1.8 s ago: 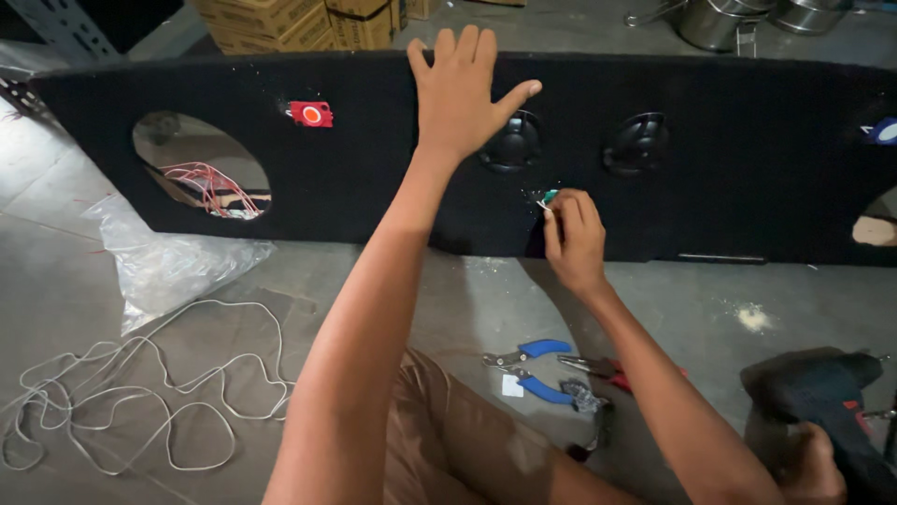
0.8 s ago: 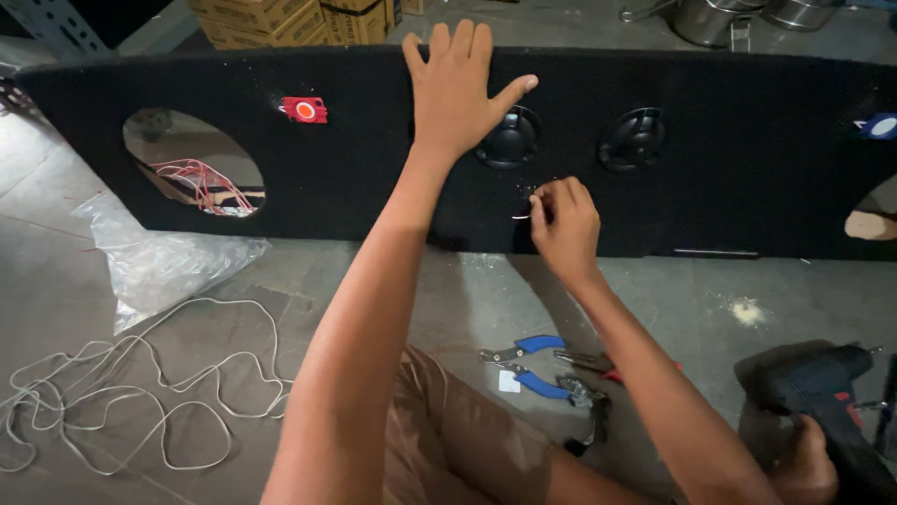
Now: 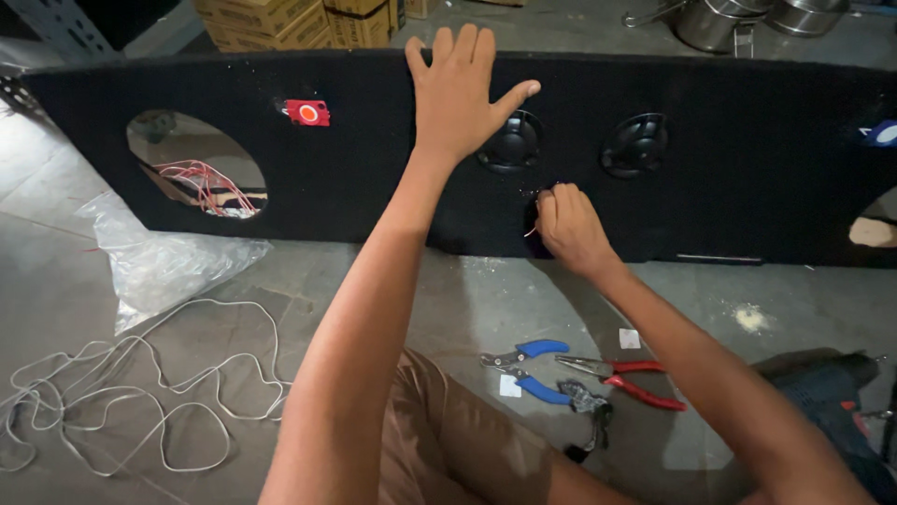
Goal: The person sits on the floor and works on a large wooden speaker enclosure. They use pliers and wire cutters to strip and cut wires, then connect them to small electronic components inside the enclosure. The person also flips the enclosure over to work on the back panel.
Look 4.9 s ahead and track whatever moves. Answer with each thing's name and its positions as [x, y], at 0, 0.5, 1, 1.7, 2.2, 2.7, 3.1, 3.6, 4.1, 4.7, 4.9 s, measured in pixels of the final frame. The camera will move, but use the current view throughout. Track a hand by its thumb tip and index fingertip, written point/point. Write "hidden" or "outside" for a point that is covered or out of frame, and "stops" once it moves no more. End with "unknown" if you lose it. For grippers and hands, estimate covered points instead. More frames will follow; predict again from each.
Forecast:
left hand: [535, 83]/[483, 48] [532, 80]/[480, 42] [533, 82]/[480, 43] [534, 86]/[482, 45] [534, 83]/[483, 47] [524, 129]/[503, 58] [510, 198]/[508, 197] [512, 214]/[517, 221] [511, 210]/[514, 216] stops
right hand: [543, 214]/[544, 199] [534, 211]/[533, 198] [551, 218]/[547, 205] [534, 216]/[530, 212] [516, 221]/[515, 215] [522, 217]/[518, 213] [526, 214]/[526, 212] [526, 215]/[523, 203] [526, 214]/[525, 205] [525, 219]/[528, 211] [528, 220]/[532, 216]

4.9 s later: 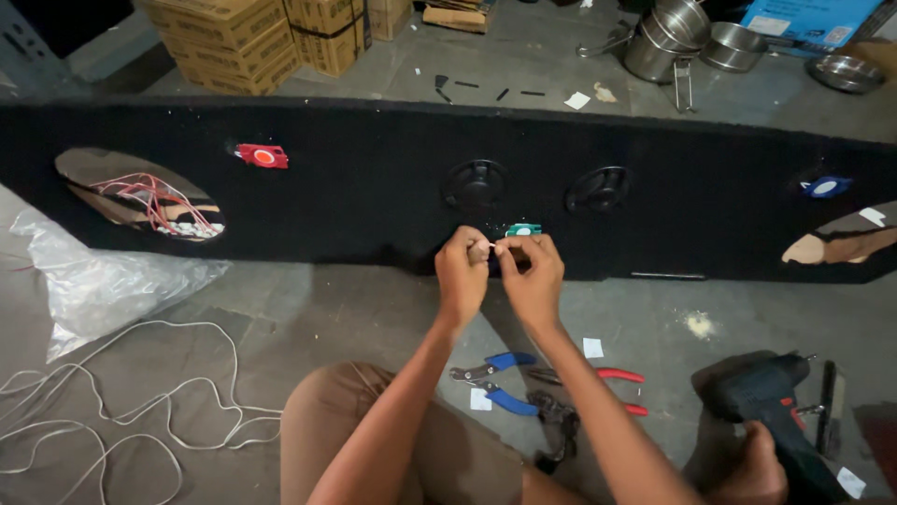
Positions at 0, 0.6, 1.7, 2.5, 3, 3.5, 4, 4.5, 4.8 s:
left hand: [483, 243]/[483, 243] [491, 243]/[494, 242] [490, 248]/[499, 241] [458, 210]/[458, 190] [476, 151]/[474, 68] [476, 161]/[472, 90] [478, 162]/[473, 94] stops

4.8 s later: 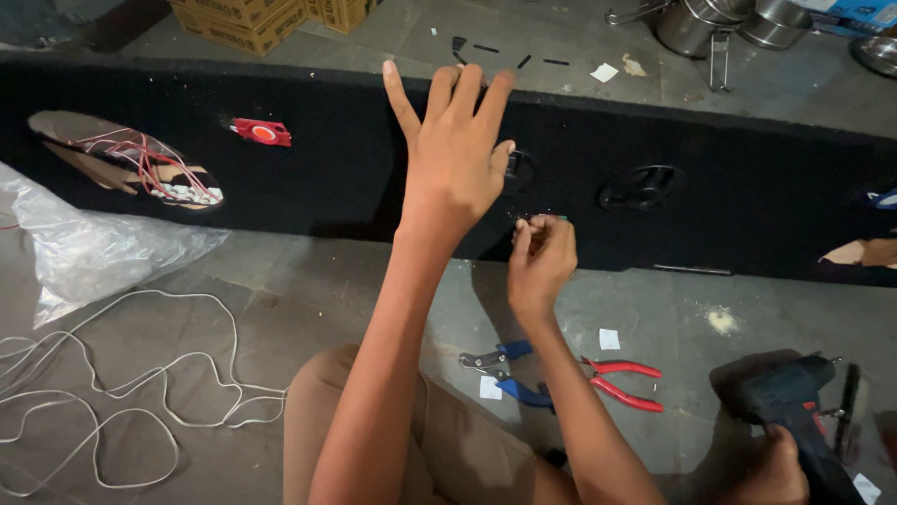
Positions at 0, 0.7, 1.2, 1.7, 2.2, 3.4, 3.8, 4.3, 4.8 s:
black carpeted wooden speaker enclosure: [514, 178] [510, 177] [511, 178] [512, 178] [516, 177] [521, 212] [523, 203] [529, 217] [534, 224]
blue-handled wire cutters: [505, 369] [505, 369] [505, 369] [505, 369] [505, 369] [505, 369] [505, 369] [527, 379] [531, 391]
red-handled needle-nose pliers: [601, 376] [601, 376] [601, 376] [601, 376] [601, 376] [601, 376] [601, 376] [638, 375] [681, 392]
left hand: [506, 146]/[505, 73] [502, 146]/[501, 75] [501, 148]/[501, 76] [505, 152]/[506, 88] [508, 150]/[506, 94] [523, 269]/[547, 247] [524, 287]/[540, 255] [502, 303]/[525, 282] [537, 318]/[531, 292]
right hand: [526, 222]/[535, 225] [521, 226]/[529, 225] [521, 220]/[528, 228] [524, 219]/[543, 227] [528, 222]/[541, 224] [528, 263]/[528, 245] [531, 269]/[532, 249] [541, 404]/[534, 352] [555, 414]/[546, 367]

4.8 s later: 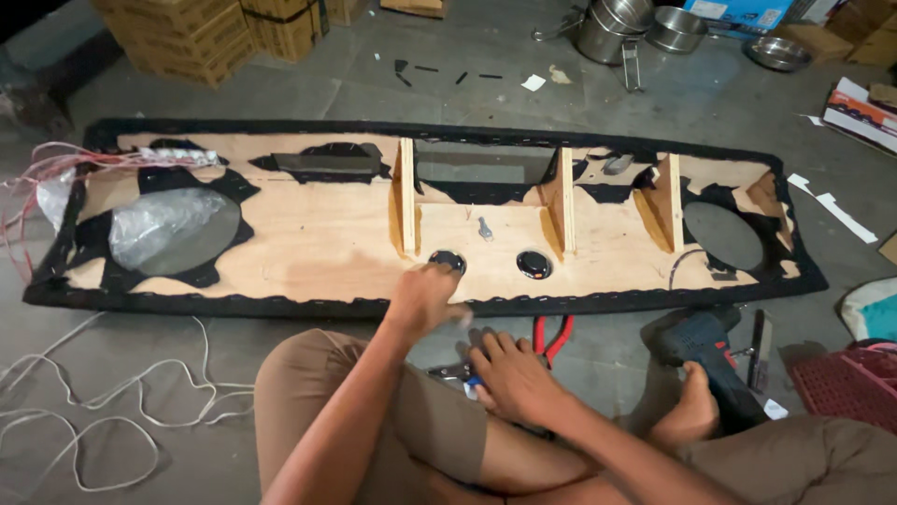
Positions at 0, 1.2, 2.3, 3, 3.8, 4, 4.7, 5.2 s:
blue-handled wire cutters: [468, 377] [518, 219] [523, 216] [516, 220] stops
left hand: [460, 308]/[451, 285] [482, 221]/[479, 218] [484, 219]/[483, 218] [480, 219]/[480, 221] stops
right hand: [482, 394]/[472, 352] [517, 225]/[517, 194] [514, 231]/[513, 203] [510, 232]/[508, 215] [508, 231]/[515, 215] [513, 230]/[511, 210] [518, 225]/[516, 212] [513, 224]/[526, 205]

